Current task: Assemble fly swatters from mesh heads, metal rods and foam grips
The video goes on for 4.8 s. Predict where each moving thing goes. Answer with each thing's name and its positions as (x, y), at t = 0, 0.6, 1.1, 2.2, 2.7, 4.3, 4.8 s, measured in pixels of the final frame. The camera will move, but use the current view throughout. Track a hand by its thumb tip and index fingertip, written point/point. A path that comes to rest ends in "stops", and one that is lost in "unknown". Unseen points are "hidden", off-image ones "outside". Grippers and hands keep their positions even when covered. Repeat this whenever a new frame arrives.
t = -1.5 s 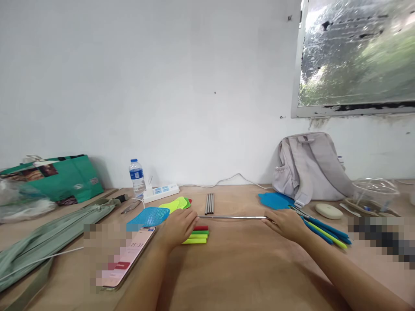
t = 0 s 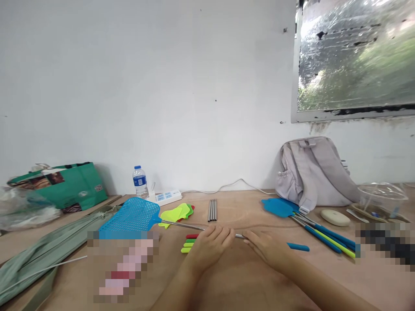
blue fly swatter: (206, 229) (212, 228) (213, 225) (212, 220) (224, 222) (258, 241) (262, 242)
left hand: (226, 239)/(232, 233) (208, 230)/(215, 226) (203, 227)/(208, 225) (191, 221)/(187, 221) (195, 223)/(191, 224) (204, 239)/(197, 245) (164, 226)/(160, 208)
right hand: (247, 241)/(242, 238) (256, 234)/(253, 233) (269, 229)/(269, 230) (280, 224)/(280, 227) (312, 223)/(313, 227) (360, 250)/(359, 254) (355, 251)/(352, 252)

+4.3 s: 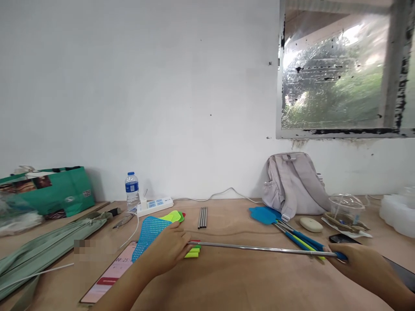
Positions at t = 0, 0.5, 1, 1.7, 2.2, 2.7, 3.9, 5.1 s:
blue fly swatter: (243, 247) (247, 248) (240, 257) (250, 270) (258, 224) hidden (287, 227) (287, 227)
neon yellow mesh head: (172, 217) (172, 217) (172, 217) (172, 217) (172, 217) (172, 217) (175, 213) (179, 205)
telescopic metal rod: (206, 217) (206, 217) (206, 217) (206, 217) (206, 217) (206, 217) (209, 219) (244, 232)
left hand: (193, 243)/(187, 249) (157, 231)/(154, 214) (170, 247)/(168, 242) (227, 262)/(219, 252) (190, 221)/(184, 218) (170, 235)/(170, 223) (169, 233)/(173, 221) (164, 237)/(171, 229)
right hand: (327, 253)/(327, 256) (324, 255)/(323, 256) (301, 259)/(310, 268) (279, 278)/(285, 287) (280, 238)/(275, 236) unknown

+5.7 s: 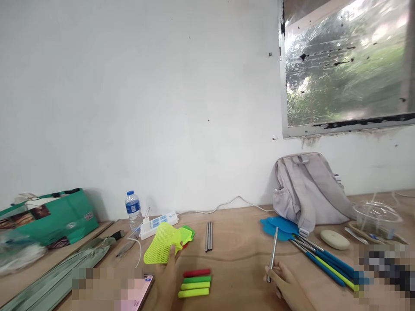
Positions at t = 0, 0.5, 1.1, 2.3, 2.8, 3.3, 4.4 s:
neon yellow mesh head: (163, 244) (204, 259) (202, 262) (201, 258) stops
telescopic metal rod: (273, 254) (255, 257) (242, 283) (246, 285) (244, 281) (249, 285) (242, 289)
left hand: (174, 245)/(172, 242) (220, 258)/(215, 256) (217, 259)/(213, 254) (218, 263)/(214, 262) (217, 260)/(213, 259) (221, 260)/(218, 259) (225, 262)/(227, 267)
right hand: (264, 266)/(265, 270) (260, 279)/(264, 287) (257, 298)/outside (261, 290)/(262, 304) (258, 286)/(259, 298) (258, 290)/(261, 303) (249, 291)/(255, 309)

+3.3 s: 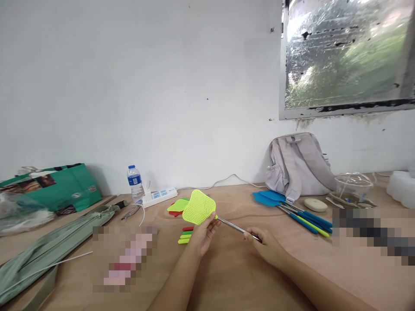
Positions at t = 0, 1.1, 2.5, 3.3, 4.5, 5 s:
neon yellow mesh head: (199, 207) (199, 208) (179, 207) (163, 209) (189, 204) (144, 210)
telescopic metal rod: (237, 228) (232, 231) (218, 231) (219, 230) (221, 228) (184, 210)
left hand: (215, 214)/(213, 214) (218, 213)/(220, 220) (197, 208)/(198, 215) (178, 207)/(181, 217) (190, 204)/(186, 202) (169, 206)/(169, 206)
right hand: (245, 233)/(247, 243) (237, 233)/(242, 247) (230, 238)/(236, 253) (238, 236)/(244, 248) (226, 233)/(229, 247) (208, 230)/(205, 235)

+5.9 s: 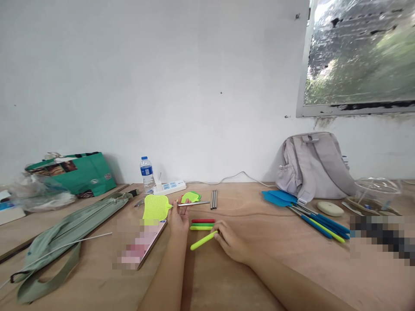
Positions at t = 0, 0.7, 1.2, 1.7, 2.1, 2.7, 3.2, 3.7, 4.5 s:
neon yellow mesh head: (156, 209) (183, 204) (185, 203) (187, 203) (187, 202) (199, 199) (203, 194) (210, 194) (192, 200)
telescopic metal rod: (192, 204) (219, 209) (221, 209) (222, 210) (222, 210) (230, 214) (232, 215) (235, 212) (228, 212)
neon yellow foam grip: (204, 240) (256, 221) (255, 218) (256, 218) (258, 218) (252, 222) (252, 224) (252, 224) (251, 221)
left hand: (177, 202)/(177, 202) (202, 203)/(202, 202) (205, 203)/(205, 202) (206, 204)/(207, 204) (206, 203)/(207, 203) (222, 205)/(224, 206) (228, 206)/(229, 207) (226, 206)/(226, 204) (213, 201)/(213, 203)
right hand: (216, 234)/(213, 234) (249, 221)/(242, 216) (248, 221)/(241, 214) (248, 220)/(241, 213) (248, 220)/(240, 214) (242, 222)/(235, 217) (238, 222)/(234, 224) (241, 221)/(238, 224) (243, 221)/(241, 221)

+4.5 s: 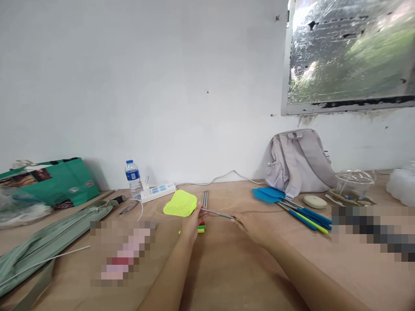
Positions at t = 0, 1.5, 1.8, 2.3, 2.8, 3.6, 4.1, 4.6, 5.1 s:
neon yellow mesh head: (180, 204) (138, 222) (133, 222) (128, 223) (126, 219) (115, 219) (129, 200) (128, 215) (146, 213)
telescopic metal rod: (217, 213) (207, 216) (210, 215) (213, 214) (215, 215) (221, 214) (234, 205) (234, 211) (227, 210)
neon yellow foam grip: (239, 221) (256, 215) (265, 212) (275, 211) (281, 214) (305, 212) (319, 209) (320, 208) (294, 207)
left hand: (202, 203)/(202, 206) (174, 208)/(176, 220) (166, 208)/(169, 220) (163, 208)/(163, 220) (157, 207)/(158, 219) (148, 205)/(147, 217) (129, 211)/(140, 203) (126, 214)/(126, 206) (144, 210)/(146, 206)
right hand: (233, 221)/(231, 222) (250, 216)/(253, 219) (259, 211)/(264, 215) (270, 210)/(276, 214) (276, 211)/(281, 215) (294, 211)/(300, 214) (305, 210)/(310, 214) (308, 208)/(314, 211) (287, 208)/(294, 212)

